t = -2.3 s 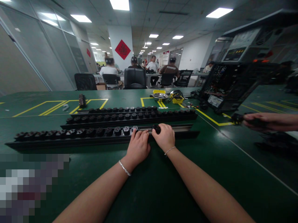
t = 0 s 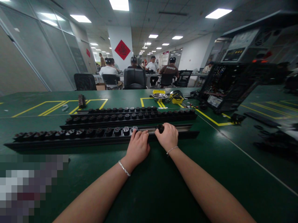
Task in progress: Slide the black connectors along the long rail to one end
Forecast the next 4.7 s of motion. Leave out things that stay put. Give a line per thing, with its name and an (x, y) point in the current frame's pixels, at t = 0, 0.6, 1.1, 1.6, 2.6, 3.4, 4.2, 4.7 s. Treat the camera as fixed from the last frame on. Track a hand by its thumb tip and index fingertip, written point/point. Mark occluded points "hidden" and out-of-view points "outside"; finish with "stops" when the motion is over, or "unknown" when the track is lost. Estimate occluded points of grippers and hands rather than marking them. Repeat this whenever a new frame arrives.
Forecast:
black connector: (161, 129) (162, 129) (162, 129) (163, 128) (165, 129) (168, 129) stops
right hand: (159, 130)/(161, 127) (160, 129)/(163, 126) (159, 129)/(163, 127) (161, 129)/(164, 126) (162, 129)/(166, 126) (165, 129)/(169, 127) stops

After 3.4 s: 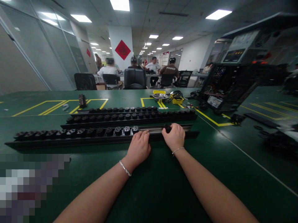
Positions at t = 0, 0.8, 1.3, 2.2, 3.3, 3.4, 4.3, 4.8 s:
black connector: (168, 129) (169, 129) (170, 128) (173, 128) (179, 127) (179, 127) (183, 127) (185, 127)
right hand: (165, 129)/(169, 127) (166, 129)/(169, 127) (167, 128)/(170, 128) (171, 128)/(174, 127) (175, 127)/(179, 127) (176, 127)/(180, 127) (180, 127)/(184, 127) (182, 127)/(185, 126)

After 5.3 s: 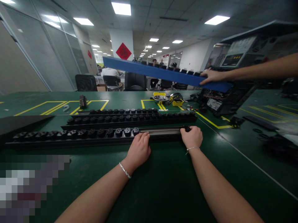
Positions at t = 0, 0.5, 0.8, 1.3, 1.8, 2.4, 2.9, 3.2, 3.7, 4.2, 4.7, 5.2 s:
black connector: (187, 129) (191, 129) (192, 129) (198, 129) (217, 134) (217, 136) stops
black connector: (136, 131) (136, 131) (136, 131) (136, 131) (136, 131) (136, 131) (136, 131) (137, 130) (139, 130) (139, 130) (142, 130) (143, 130)
left hand: (148, 146)/(151, 136) (148, 146)/(151, 136) (148, 146)/(151, 136) (148, 146)/(151, 136) (148, 146)/(151, 135) (147, 144)/(150, 135) (145, 141)/(141, 129) (146, 141)/(142, 130) (146, 143)/(143, 131) (146, 143)/(144, 131) (146, 143)/(146, 131) (146, 144)/(147, 132)
right hand: (184, 129)/(188, 129) (186, 128)/(190, 129) (188, 128)/(192, 128) (193, 128)/(196, 128) (211, 134)/(216, 135) (205, 126)/(207, 126) (168, 130)/(167, 126) stops

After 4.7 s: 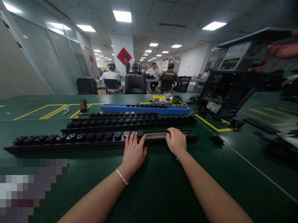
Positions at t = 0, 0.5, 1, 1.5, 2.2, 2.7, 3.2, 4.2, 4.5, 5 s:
black connector: (141, 134) (142, 134) (146, 134) (148, 134) (153, 134) (155, 135) (158, 134) (164, 134) (166, 134) (169, 133)
left hand: (145, 147)/(145, 135) (145, 147)/(146, 136) (145, 148)/(145, 138) (146, 149)/(147, 138) (147, 150)/(150, 138) stops
right hand: (168, 134)/(167, 131) (168, 134)/(167, 131) (168, 134)/(167, 131) (155, 136)/(154, 131) (152, 135)/(152, 132) (152, 135)/(154, 133) (156, 134)/(157, 132) (162, 134)/(163, 132) (164, 134)/(164, 132) (167, 134)/(167, 132)

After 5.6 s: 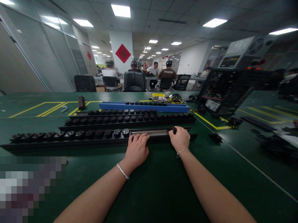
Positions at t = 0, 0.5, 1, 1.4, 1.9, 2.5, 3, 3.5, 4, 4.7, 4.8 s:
black connector: (174, 130) (180, 130) (185, 129) (187, 129) (190, 130) (194, 129) (197, 129) (205, 131) (208, 134) (205, 133) (205, 133)
right hand: (172, 130)/(172, 129) (178, 130)/(179, 129) (183, 130)/(184, 129) (185, 130)/(185, 129) (188, 129)/(188, 128) (191, 129)/(191, 128) (195, 129)/(195, 127) (200, 131)/(200, 130) (203, 134)/(205, 133) (206, 129)/(206, 129) (199, 127)/(199, 129)

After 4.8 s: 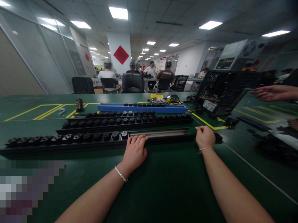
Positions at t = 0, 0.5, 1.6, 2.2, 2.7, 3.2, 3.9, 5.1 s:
black connector: (124, 134) hidden (128, 134) (129, 133) (130, 134) (131, 134) (133, 133) (135, 134)
left hand: (144, 148)/(148, 139) (134, 137)/(131, 128) (129, 136)/(126, 129) (131, 135)/(127, 129) (132, 136)/(128, 130) (132, 136)/(129, 131) (133, 136)/(131, 131) (134, 137)/(133, 132)
right hand: (197, 128)/(197, 130) (173, 132)/(169, 129) stops

